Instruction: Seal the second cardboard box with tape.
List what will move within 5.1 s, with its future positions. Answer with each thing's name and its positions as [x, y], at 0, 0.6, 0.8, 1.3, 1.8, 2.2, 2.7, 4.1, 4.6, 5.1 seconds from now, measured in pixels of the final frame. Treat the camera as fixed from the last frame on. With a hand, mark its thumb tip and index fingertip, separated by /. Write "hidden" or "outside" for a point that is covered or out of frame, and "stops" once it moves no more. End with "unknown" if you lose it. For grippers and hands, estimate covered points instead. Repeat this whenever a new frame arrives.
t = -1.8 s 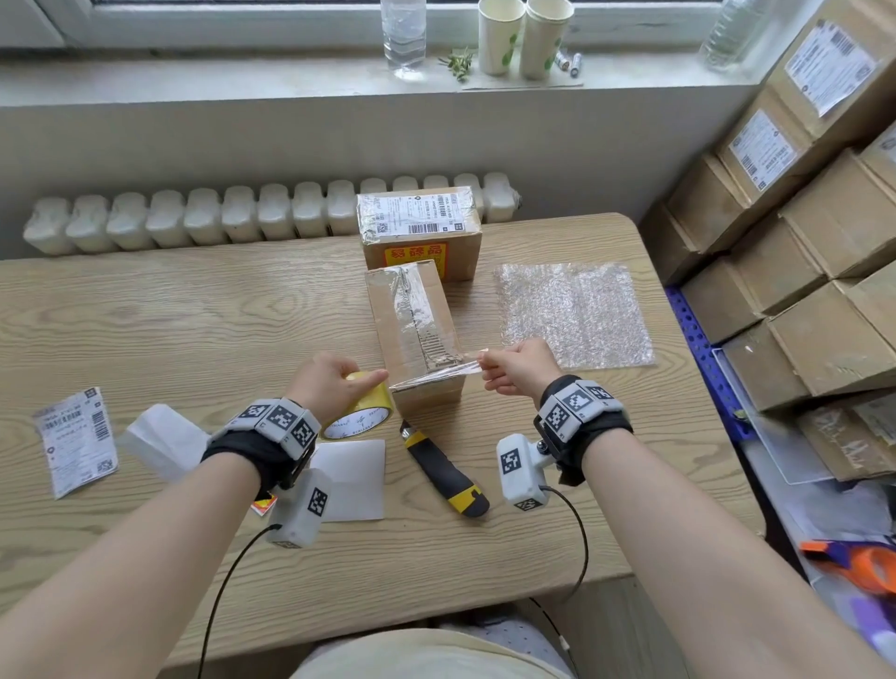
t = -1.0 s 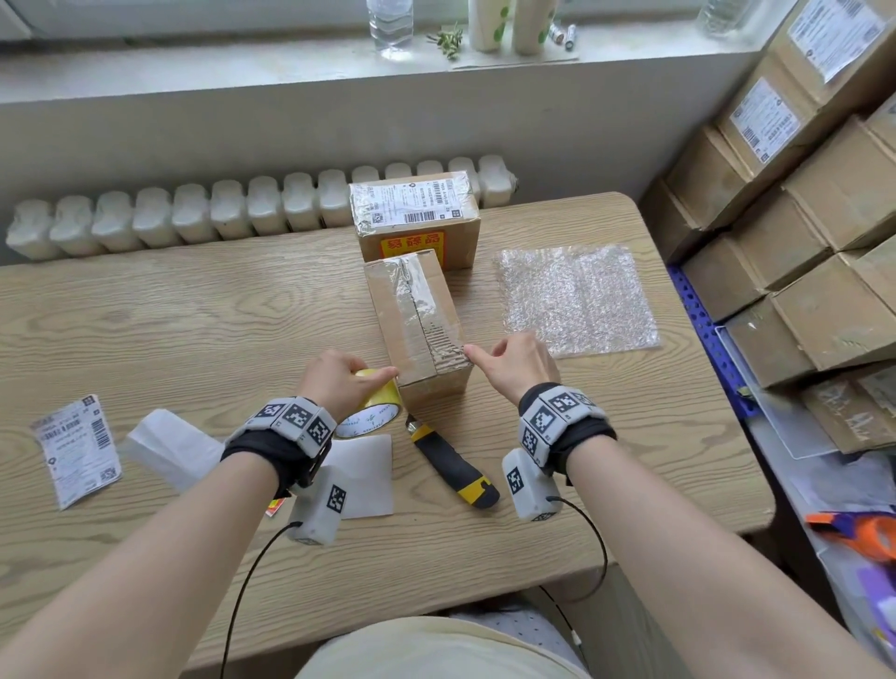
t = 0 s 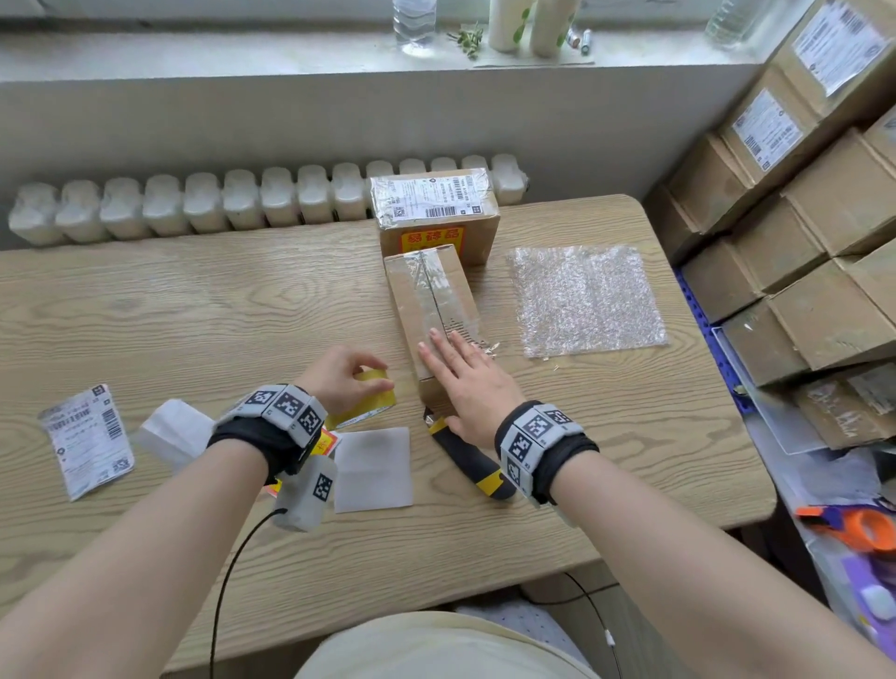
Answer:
yellowish tape roll: [361, 396] [352, 399] [353, 399] [355, 398] [351, 407] [358, 403] [348, 392] [323, 397] [332, 385] [330, 403]
black and yellow utility knife: [469, 456] [469, 456] [465, 450] [461, 450] [436, 454] [416, 444] [446, 481] [478, 463] stops
left hand: [396, 379]/[390, 366] [389, 382]/[383, 371] [390, 381]/[385, 371] [389, 384]/[385, 370] [381, 371]/[377, 375] [381, 368]/[379, 371] [369, 364]/[366, 365] [345, 379]/[336, 377] [358, 402]/[368, 388] [354, 418]/[373, 391]
right hand: [446, 416]/[423, 340] [442, 422]/[443, 385] [443, 443]/[455, 418] [446, 456]/[466, 429] [414, 439]/[414, 426] [396, 420]/[395, 425] [419, 460]/[435, 467] [433, 411]/[425, 348] [455, 418]/[452, 357] [470, 413]/[478, 348]

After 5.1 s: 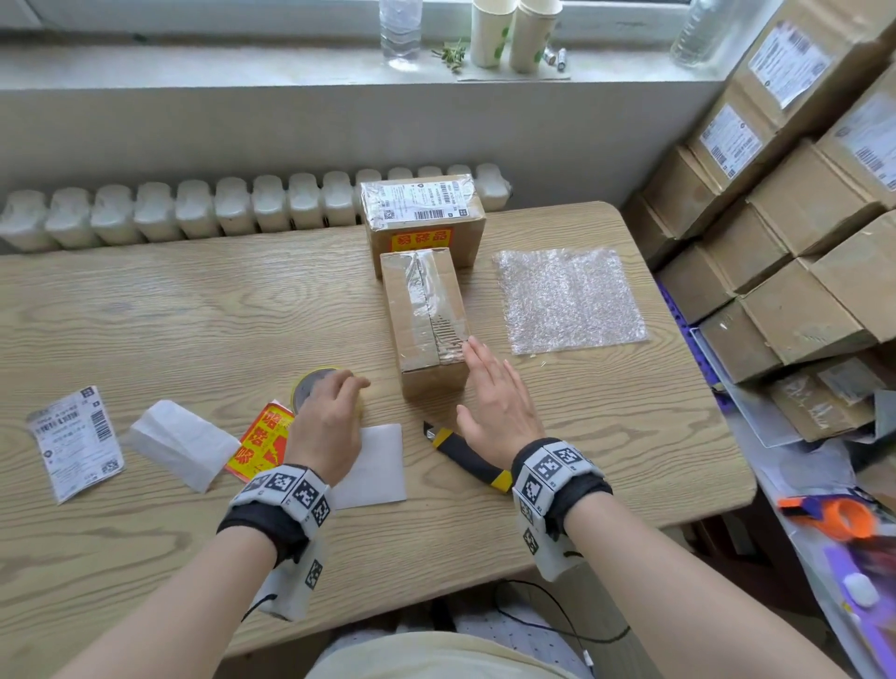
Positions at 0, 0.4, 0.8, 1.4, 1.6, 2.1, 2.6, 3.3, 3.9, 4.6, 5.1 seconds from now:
plain taped cardboard box: [424, 318] [424, 318] [424, 318] [424, 318] [424, 318] [426, 317] [426, 318] [429, 352] stops
yellowish tape roll: [323, 398] [327, 398] [327, 398] [327, 398] [327, 398] [327, 398] [327, 398] [327, 398] [326, 391] [353, 316] [370, 299]
black and yellow utility knife: [469, 458] [469, 458] [469, 458] [469, 458] [469, 458] [469, 458] [469, 458] [469, 458] [508, 454] [491, 365] [494, 360]
left hand: [347, 411]/[366, 385] [387, 409]/[393, 350] [376, 396]/[388, 343] [414, 377]/[410, 341] [394, 381]/[413, 345] [408, 385]/[407, 345] [406, 378]/[406, 345] [380, 417]/[374, 370] [334, 421]/[334, 413] [368, 319]/[353, 299] [382, 301]/[371, 277]
right hand: [461, 404]/[467, 340] [464, 395]/[479, 335] [495, 387]/[479, 340] [473, 368]/[461, 334] [476, 363]/[461, 335] [462, 377]/[462, 345] [467, 368]/[463, 345] [473, 428]/[478, 391] [512, 457]/[504, 435] [487, 373]/[496, 359] [483, 322]/[489, 308]

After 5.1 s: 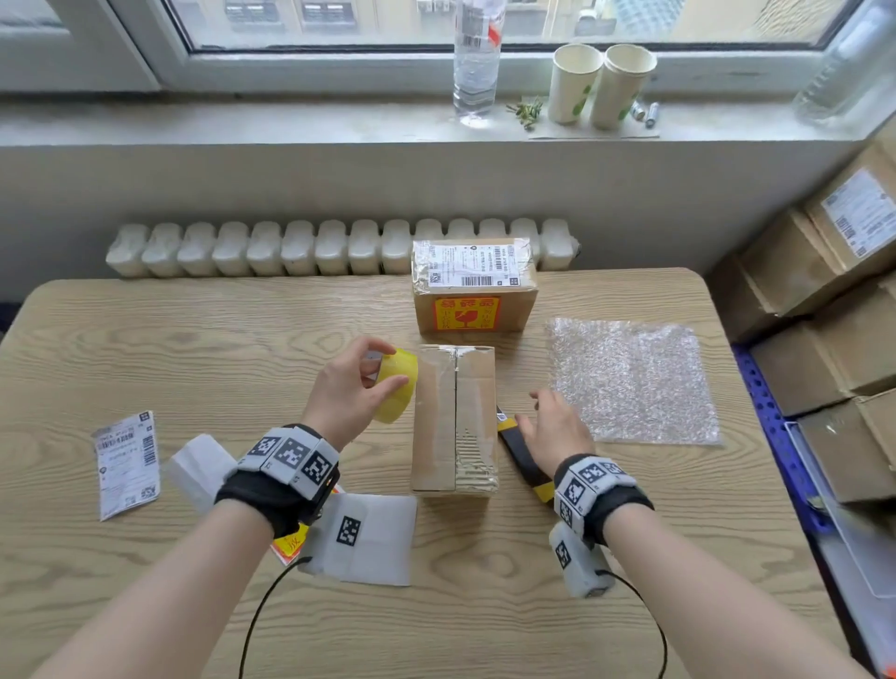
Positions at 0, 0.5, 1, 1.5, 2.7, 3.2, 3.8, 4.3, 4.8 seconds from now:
yellowish tape roll: [391, 384] [415, 430] [409, 436] [405, 426] [362, 388] [379, 342] [379, 351] [375, 356] [372, 360]
left hand: [407, 381]/[396, 358] [442, 404]/[438, 378] [430, 413]/[427, 365] [420, 413]/[422, 409] [396, 366]/[367, 383] [416, 334]/[385, 343] [414, 341]/[387, 349] [412, 344]/[382, 353] [392, 343]/[388, 353]
right hand: [519, 405]/[529, 388] [427, 376]/[430, 364] [434, 371]/[433, 373] [436, 381]/[443, 376] [487, 360]/[498, 351] [499, 343]/[511, 337] [479, 351]/[511, 335] [484, 352]/[526, 310] [426, 425]/[432, 352]

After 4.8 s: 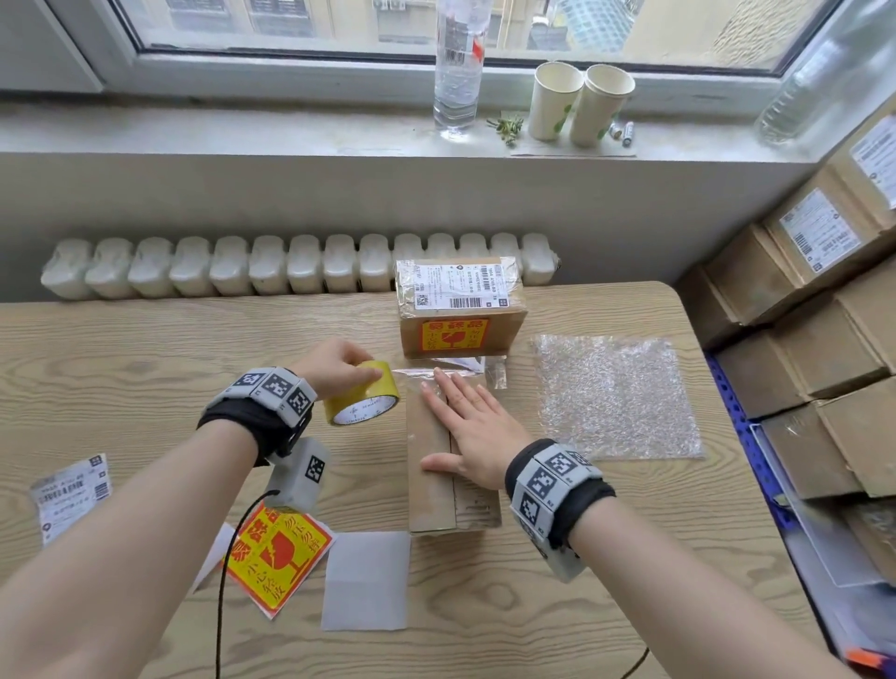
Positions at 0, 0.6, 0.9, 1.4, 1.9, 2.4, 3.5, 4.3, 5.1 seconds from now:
yellowish tape roll: [361, 393] [342, 392] [338, 390] [335, 395] [334, 393] [338, 392] [325, 375] [326, 421] [320, 434]
black and yellow utility knife: [525, 485] [525, 485] [525, 485] [517, 476] [528, 408] [391, 446] [405, 461] [494, 419] [512, 471]
left hand: [380, 372]/[376, 382] [376, 383]/[375, 372] [371, 378]/[374, 369] [374, 372]/[372, 373] [373, 365]/[366, 368] [373, 361]/[366, 363] [353, 349]/[350, 353] [348, 410]/[340, 402] [359, 446]/[365, 406]
right hand: [421, 460]/[424, 381] [470, 416]/[469, 383] [511, 454]/[521, 437] [507, 484]/[527, 461] [519, 391]/[516, 382] [381, 417]/[377, 424] [386, 428]/[395, 447] [483, 404]/[489, 393] [493, 467]/[518, 452]

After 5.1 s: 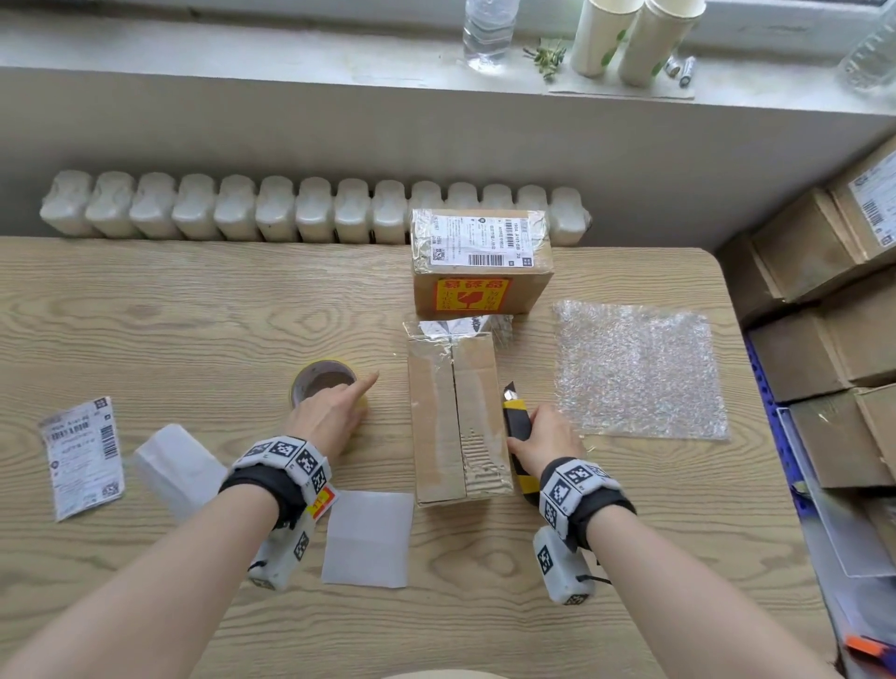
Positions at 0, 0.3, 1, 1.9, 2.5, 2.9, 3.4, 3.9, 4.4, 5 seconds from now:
plain taped cardboard box: [456, 417] [456, 417] [456, 417] [456, 417] [456, 417] [456, 417] [465, 416] [470, 392] [475, 389] [476, 388]
black and yellow utility knife: [522, 441] [531, 475] stops
left hand: [365, 406]/[374, 365] [344, 378]/[350, 366] [423, 379]/[408, 330] [425, 368]/[435, 343] [446, 365]/[437, 338] [440, 371]/[421, 331] [445, 501]/[449, 392] [402, 424]/[376, 383] [419, 417]/[402, 357] [413, 398]/[403, 360]
right hand: [503, 436]/[531, 423] [529, 376]/[539, 388] [450, 392]/[495, 333] [475, 381]/[465, 337] [461, 377]/[456, 332] [466, 377]/[472, 325] [483, 381]/[489, 331] [530, 384]/[545, 361] [532, 401]/[550, 366] [531, 403]/[541, 363]

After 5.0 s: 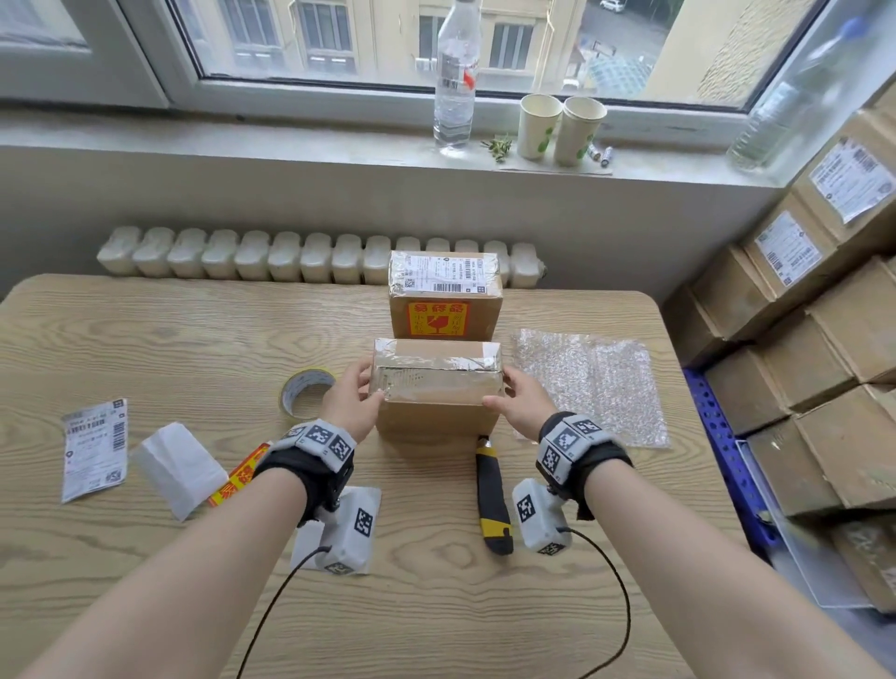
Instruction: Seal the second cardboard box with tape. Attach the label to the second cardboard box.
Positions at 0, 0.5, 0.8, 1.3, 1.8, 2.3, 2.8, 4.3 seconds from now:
red and yellow fragile sticker: [249, 480] [249, 480] [249, 480] [249, 480] [253, 501] [246, 494] [256, 462] [330, 470]
left hand: [381, 390]/[375, 360] [315, 424]/[318, 419] [247, 472]/[255, 466] [232, 553]/[257, 511] [218, 589]/[252, 559] [228, 545]/[248, 527] [248, 482]/[244, 488] [248, 509]/[245, 520]
right hand: [481, 396]/[492, 367] [432, 412]/[433, 405] [355, 465]/[350, 454] [299, 493]/[312, 473] [277, 494]/[301, 482] [290, 494]/[287, 481] [305, 462]/[314, 444] [388, 460]/[375, 465]

